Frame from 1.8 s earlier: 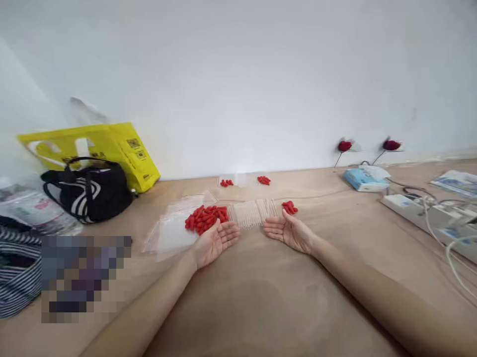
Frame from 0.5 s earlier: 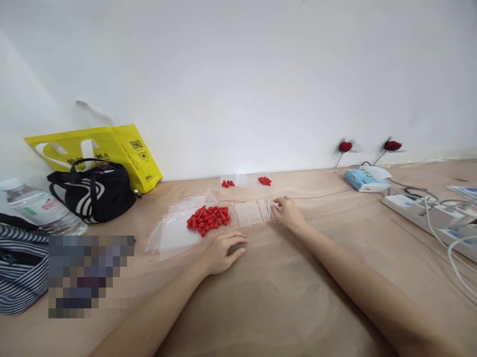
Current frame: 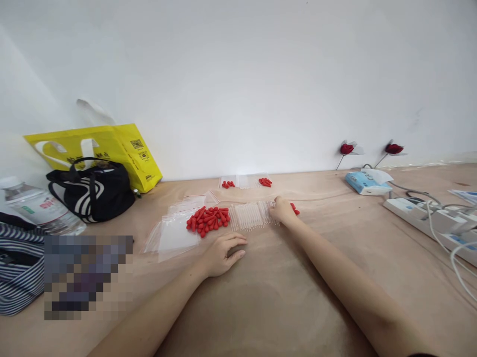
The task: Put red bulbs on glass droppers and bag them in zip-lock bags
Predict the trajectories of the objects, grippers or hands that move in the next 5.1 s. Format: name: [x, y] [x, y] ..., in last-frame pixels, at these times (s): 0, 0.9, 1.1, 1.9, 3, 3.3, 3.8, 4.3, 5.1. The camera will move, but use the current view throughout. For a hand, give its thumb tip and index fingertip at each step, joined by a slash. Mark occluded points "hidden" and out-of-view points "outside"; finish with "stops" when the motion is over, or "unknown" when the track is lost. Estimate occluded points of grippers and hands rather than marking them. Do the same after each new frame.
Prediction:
glass dropper tube: [274, 214] [248, 229] [245, 230] [244, 232] [249, 234] [249, 237] [249, 239] stops
red rubber bulb: hidden hidden hidden [293, 205] [263, 233] [263, 236] [262, 240] stops
left hand: [244, 252]/[250, 246] [245, 236]/[248, 227] [242, 234]/[248, 231] [241, 235]/[242, 236] [246, 236]/[250, 235] [248, 238]/[251, 238] [249, 240]/[251, 243] [251, 240]/[253, 244] [250, 242]/[257, 243]
right hand: [273, 208]/[272, 204] [248, 225]/[253, 218] [250, 228]/[253, 226] [284, 204]/[285, 206] [261, 237]/[256, 235] [260, 239]/[257, 239] [258, 242]/[256, 244] stops

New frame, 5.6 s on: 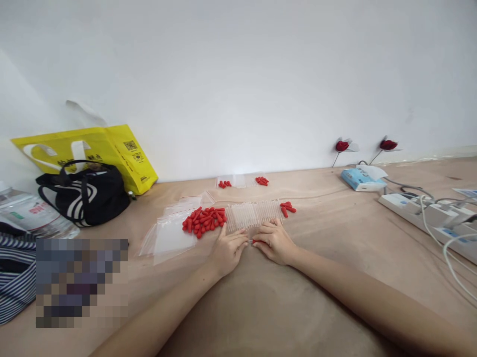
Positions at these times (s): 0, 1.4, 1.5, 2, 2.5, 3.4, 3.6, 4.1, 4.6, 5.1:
glass dropper tube: [247, 242] [282, 215] [282, 214] [280, 216] [280, 216] hidden hidden hidden hidden hidden
red rubber bulb: [259, 242] [282, 195] [282, 196] [277, 201] stops
glass dropper tube: hidden hidden hidden hidden hidden hidden hidden [229, 216] [246, 234] [247, 243]
red rubber bulb: hidden hidden hidden hidden [287, 204] [260, 241] stops
left hand: [245, 242]/[252, 243] [251, 245]/[253, 238] [251, 245]/[252, 240] [249, 244]/[252, 242] [241, 234]/[242, 228] [236, 216]/[232, 219] [237, 214]/[232, 217] [238, 214]/[232, 214] [239, 236]/[238, 238] [245, 247]/[247, 242]
right hand: [254, 243]/[252, 245] [279, 198]/[281, 193] [280, 198]/[282, 194] [283, 199]/[285, 198] [285, 203]/[285, 205] [259, 242]/[261, 244] [259, 243]/[260, 244] [258, 242]/[260, 244] [261, 242]/[261, 241] [260, 243]/[257, 241]

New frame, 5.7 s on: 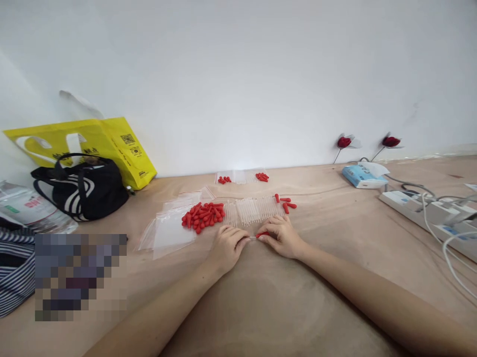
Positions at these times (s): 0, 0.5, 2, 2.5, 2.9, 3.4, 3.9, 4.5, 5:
glass dropper tube: [247, 237] [248, 238] [248, 238] [249, 238] [249, 237] [248, 238] [248, 239] [248, 234] [274, 207]
red rubber bulb: [262, 235] [262, 236] [261, 237] [263, 237] [262, 236] [261, 238] [262, 235] [263, 231] [286, 190]
left hand: [249, 238]/[250, 241] [249, 238]/[249, 242] [250, 239]/[251, 242] [252, 241]/[253, 240] [246, 237]/[249, 237] [247, 240]/[251, 242] [247, 240]/[252, 242] [246, 236]/[250, 237] [249, 240]/[249, 225]
right hand: [260, 238]/[259, 237] [260, 240]/[259, 240] [255, 240]/[255, 240] [257, 241]/[254, 238] [260, 240]/[254, 235] [258, 241]/[256, 240] [256, 242]/[255, 241] [258, 237]/[257, 232] [281, 193]/[281, 184]

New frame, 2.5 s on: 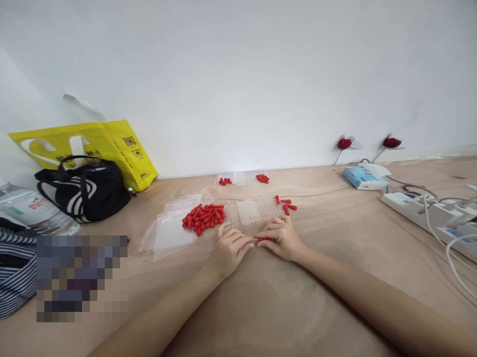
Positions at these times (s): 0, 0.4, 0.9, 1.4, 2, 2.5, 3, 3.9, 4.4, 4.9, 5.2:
glass dropper tube: [250, 240] [249, 238] [249, 240] [248, 241] [248, 236] [274, 209] [282, 212] [284, 214] hidden hidden hidden
red rubber bulb: [263, 239] [262, 238] [261, 240] [262, 237] [263, 233] [287, 191] [280, 195] [281, 199] stops
glass dropper tube: hidden hidden hidden hidden hidden hidden hidden hidden [230, 212] [240, 235] [247, 235]
red rubber bulb: [286, 201] [286, 201] [286, 201] [286, 201] [286, 201] hidden hidden [288, 199] [265, 229] stops
left hand: [252, 243]/[254, 242] [246, 239]/[250, 239] [247, 242]/[252, 244] [247, 242]/[253, 244] [247, 238]/[251, 239] [249, 241]/[249, 227] [247, 241]/[249, 238] [241, 211]/[237, 215] [239, 210]/[233, 212] [230, 237]/[227, 241] [240, 239]/[241, 237]
right hand: [258, 243]/[255, 240] [260, 242]/[255, 237] [258, 243]/[256, 242] [256, 244]/[255, 243] [259, 239]/[257, 234] [282, 195]/[281, 186] [278, 197]/[278, 194] [288, 200]/[290, 201] [269, 232]/[262, 228] [263, 236]/[261, 234] [265, 234]/[263, 234]

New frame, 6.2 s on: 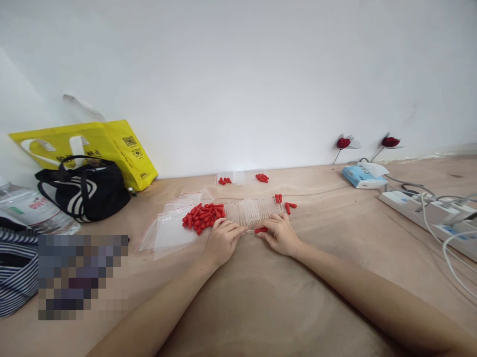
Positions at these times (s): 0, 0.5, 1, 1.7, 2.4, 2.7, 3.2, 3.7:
glass dropper tube: [247, 231] [247, 235] [247, 235] [247, 234] [247, 237] [246, 236] [252, 226] [285, 211]
red rubber bulb: [261, 230] [260, 234] [262, 233] [262, 233] [261, 236] [261, 236] [264, 211] [284, 194]
left hand: [242, 232]/[249, 231] [243, 236]/[249, 236] [245, 235]/[250, 237] [248, 236]/[252, 237] [247, 237]/[249, 241] [247, 237]/[250, 239] [249, 236]/[253, 231] [250, 238]/[252, 236]
right hand: [259, 233]/[257, 233] [258, 237]/[256, 238] [255, 237]/[256, 237] [257, 238]/[256, 236] [255, 240]/[256, 239] [255, 239]/[255, 237] [261, 215]/[259, 210] [282, 198]/[286, 195]

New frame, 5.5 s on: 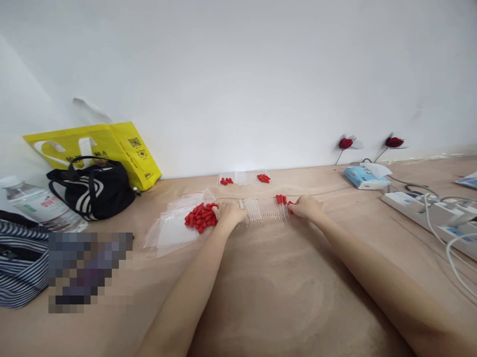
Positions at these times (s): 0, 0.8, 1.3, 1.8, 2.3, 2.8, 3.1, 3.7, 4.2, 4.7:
glass dropper tube: [233, 211] [246, 237] [250, 236] stops
red rubber bulb: [291, 208] [268, 237] [266, 240] [264, 233] [264, 234] [263, 236] [264, 238] [263, 238] [265, 234] [265, 234]
left hand: [245, 210]/[240, 214] [238, 243]/[233, 242] [249, 242]/[249, 239] [249, 235]/[248, 238] [250, 235]/[252, 237] [251, 236]/[253, 238] [250, 238]/[254, 240] [250, 238]/[254, 240] [247, 236]/[249, 238] [247, 236]/[248, 241]
right hand: [290, 205]/[295, 212] [277, 234]/[263, 233] [267, 243]/[266, 242] [264, 235]/[263, 235] [262, 238]/[260, 237] [260, 239]/[259, 241] [259, 241]/[259, 242] [254, 241]/[257, 242] [259, 237]/[261, 238] [259, 239]/[260, 239]

